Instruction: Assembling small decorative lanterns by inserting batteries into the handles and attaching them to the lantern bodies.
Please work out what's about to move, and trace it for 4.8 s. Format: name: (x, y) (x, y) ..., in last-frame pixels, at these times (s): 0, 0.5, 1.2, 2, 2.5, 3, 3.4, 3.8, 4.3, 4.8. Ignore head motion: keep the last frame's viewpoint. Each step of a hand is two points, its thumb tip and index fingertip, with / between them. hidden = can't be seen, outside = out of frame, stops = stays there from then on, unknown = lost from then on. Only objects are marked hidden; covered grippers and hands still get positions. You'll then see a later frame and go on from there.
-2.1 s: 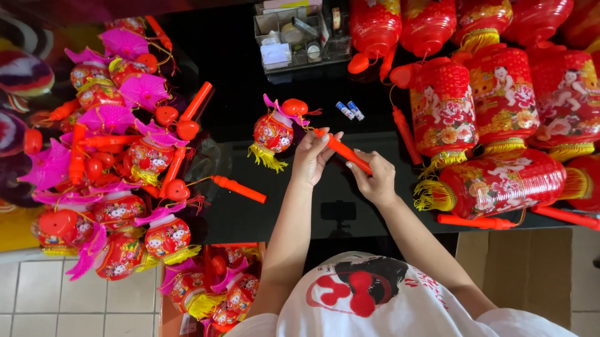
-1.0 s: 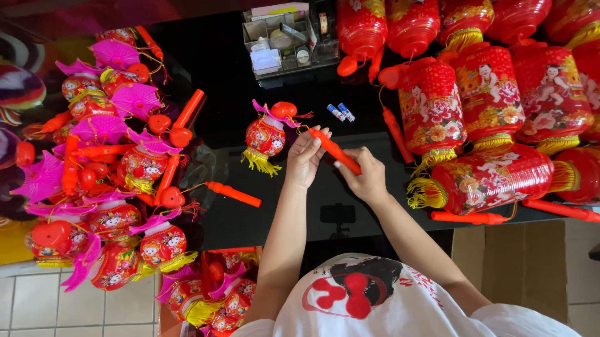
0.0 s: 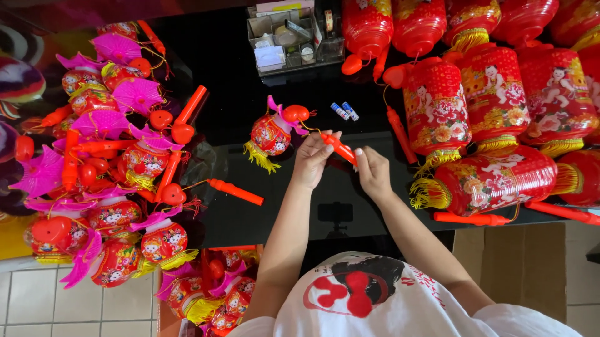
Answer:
small red lantern with pink roof: (271, 135) (271, 135) (276, 135) (285, 209) (172, 299) (174, 299) (182, 296) stops
red plastic lantern handle: (342, 150) (342, 153) (349, 163) (323, 159) (181, 267) (202, 330) (200, 324) stops
small red lantern with pink roof: (164, 241) (164, 241) (164, 241) (164, 241) (164, 241) (164, 241) (164, 241) (162, 245) (278, 228) (331, 178)
red plastic lantern handle: (237, 192) (237, 192) (237, 192) (237, 192) (237, 192) (237, 192) (237, 192) (237, 192) (330, 265) (348, 205)
left hand: (333, 146)/(330, 132) (338, 150)/(336, 134) (343, 155)/(341, 136) (299, 235)/(258, 176) (143, 328)/(136, 321) outside (189, 233)/(146, 243) (184, 239)/(140, 247) (262, 272)/(241, 204) (329, 207)/(314, 162)
right hand: (358, 151)/(354, 165) (345, 162)/(340, 151) (349, 166)/(346, 165) (330, 175)/(307, 172) (183, 280)/(183, 274) outside/(185, 320) (235, 263)/(228, 260) (307, 213)/(302, 212) (302, 215)/(294, 169) (352, 183)/(344, 174)

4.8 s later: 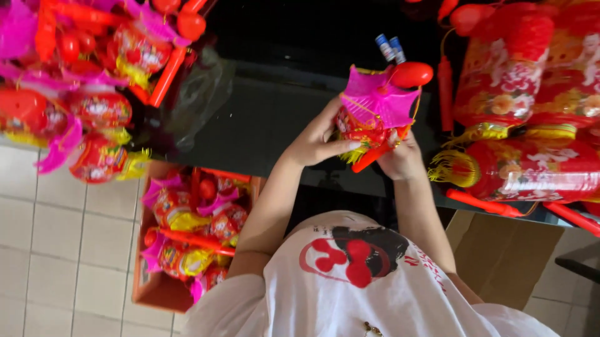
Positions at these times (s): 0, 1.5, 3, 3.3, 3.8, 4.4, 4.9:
small red lantern with pink roof: (370, 117) (395, 113) (376, 125) (383, 124) (390, 122) (389, 111) (401, 85)
red plastic lantern handle: (375, 154) (366, 142) (370, 161) (365, 160) (373, 164) (371, 154) (381, 135)
left hand: (360, 150)/(359, 90) (363, 103)/(366, 111) (380, 58)/(379, 71) (375, 59)/(379, 60) (346, 45)/(351, 33) (350, 114)/(334, 62) (392, 118)/(367, 99)
right hand: (390, 129)/(383, 117) (392, 134)/(400, 118) (388, 140)/(390, 115) (388, 136)/(383, 120) (387, 136)/(387, 116) (386, 134)/(394, 110) (392, 108)/(408, 87)

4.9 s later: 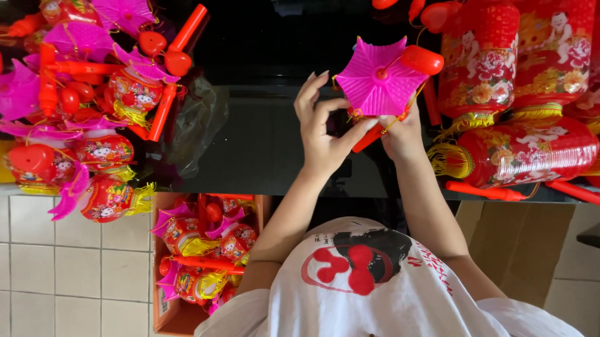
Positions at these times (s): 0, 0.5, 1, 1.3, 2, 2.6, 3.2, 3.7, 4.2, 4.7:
small red lantern with pink roof: (379, 89) (392, 77) (388, 79) (383, 80) (367, 81) (340, 85) (337, 84) (337, 87) (330, 96) (335, 79)
red plastic lantern handle: (372, 136) (383, 126) (383, 130) (382, 132) (374, 136) (394, 138) (400, 125) (344, 149) (322, 160) (332, 152)
left hand: (376, 121)/(350, 106) (342, 116)/(343, 117) (334, 95)/(336, 90) (342, 95)/(338, 88) (377, 122)/(346, 69) (327, 113)/(333, 79) (301, 101)/(324, 93) (294, 86)/(333, 84) (297, 82)/(336, 78) (299, 79)/(340, 73)
right hand: (378, 109)/(391, 87) (401, 90)/(408, 72) (401, 96)/(403, 75) (397, 98)/(399, 78) (388, 97)/(385, 80) (384, 102)/(385, 105) (383, 102)/(386, 101) (376, 93)/(382, 79) (376, 80)/(376, 58) (410, 97)/(399, 78)

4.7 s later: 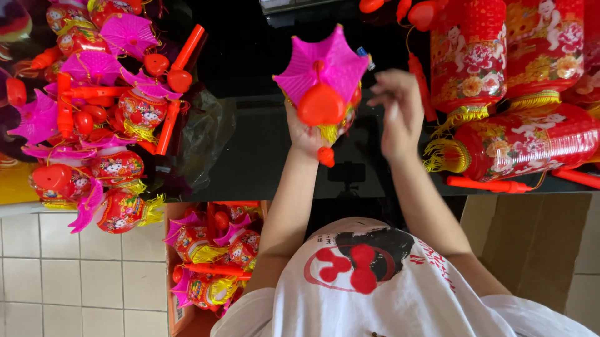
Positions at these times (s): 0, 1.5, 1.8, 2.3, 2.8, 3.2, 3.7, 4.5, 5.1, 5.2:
small red lantern with pink roof: (323, 86) (366, 95) (370, 99) (373, 90) (378, 108) (380, 97) (352, 111) (321, 82) (300, 114) (301, 117)
red plastic lantern handle: (326, 156) (449, 55) (454, 54) (465, 50) (452, 53) (452, 44) (405, 65) (373, 93) (372, 109) (370, 111)
left hand: (290, 88)/(328, 80) (337, 124)/(349, 103) (354, 134)/(358, 119) (351, 135)/(354, 124) (354, 127)/(354, 78) (346, 120)/(359, 111) (352, 148)/(312, 70) (286, 80)/(329, 69) (310, 106)/(294, 101) (308, 113)/(290, 109)
right hand: (392, 98)/(380, 81) (478, 37)/(507, 11) (487, 39)/(516, 6) (510, 37)/(544, 13) (491, 29)/outside (489, 18)/(455, 11) (426, 33)/(397, 40) (373, 95)/(360, 91) (377, 105)/(365, 96) (379, 104)/(365, 95)

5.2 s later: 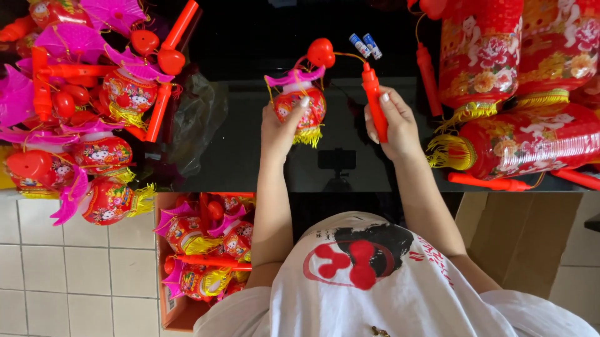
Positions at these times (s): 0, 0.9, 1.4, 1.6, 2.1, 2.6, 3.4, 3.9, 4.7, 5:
small red lantern with pink roof: (300, 106) (277, 106) stops
red plastic lantern handle: (374, 103) (364, 101) (371, 99) (367, 96) (372, 92) (365, 92) (362, 92) (374, 77) (335, 84) (347, 82)
blue and white battery: (360, 46) (360, 46) (360, 46) (360, 46) (360, 46) (360, 46) (360, 46) (360, 46) (353, 51) (369, 65)
left hand: (311, 104)/(291, 98) (345, 74)/(353, 66) (340, 73)/(346, 65) (336, 72)/(340, 64) (339, 69)/(342, 61) (334, 68)/(339, 60) (332, 68)/(335, 60) (334, 70)/(342, 65) (324, 67)/(331, 81) (331, 67)/(339, 78)
right hand: (384, 96)/(369, 87) (380, 117)/(368, 112) (386, 114)/(381, 105) (380, 114)/(390, 90) (395, 98)/(384, 101) (380, 105)/(378, 94) (379, 106)/(374, 92) (378, 103)/(386, 87) (352, 54)/(359, 47) (365, 62)/(358, 55)

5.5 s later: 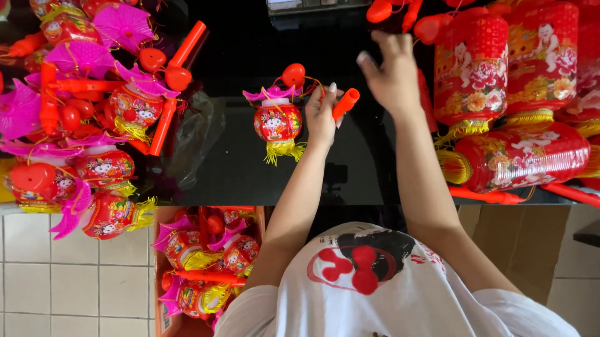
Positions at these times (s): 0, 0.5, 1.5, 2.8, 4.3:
red plastic lantern handle: (344, 105) (347, 103) (377, 101) (361, 110) (362, 115)
left hand: (333, 88)/(340, 97) (335, 87)/(341, 96) (329, 83)/(333, 77) (346, 86)/(349, 73) (354, 91)/(356, 74)
right hand: (361, 57)/(374, 34) (380, 73)/(380, 51) (374, 101)/(365, 96) (365, 108)/(362, 90) (369, 102)/(357, 100)

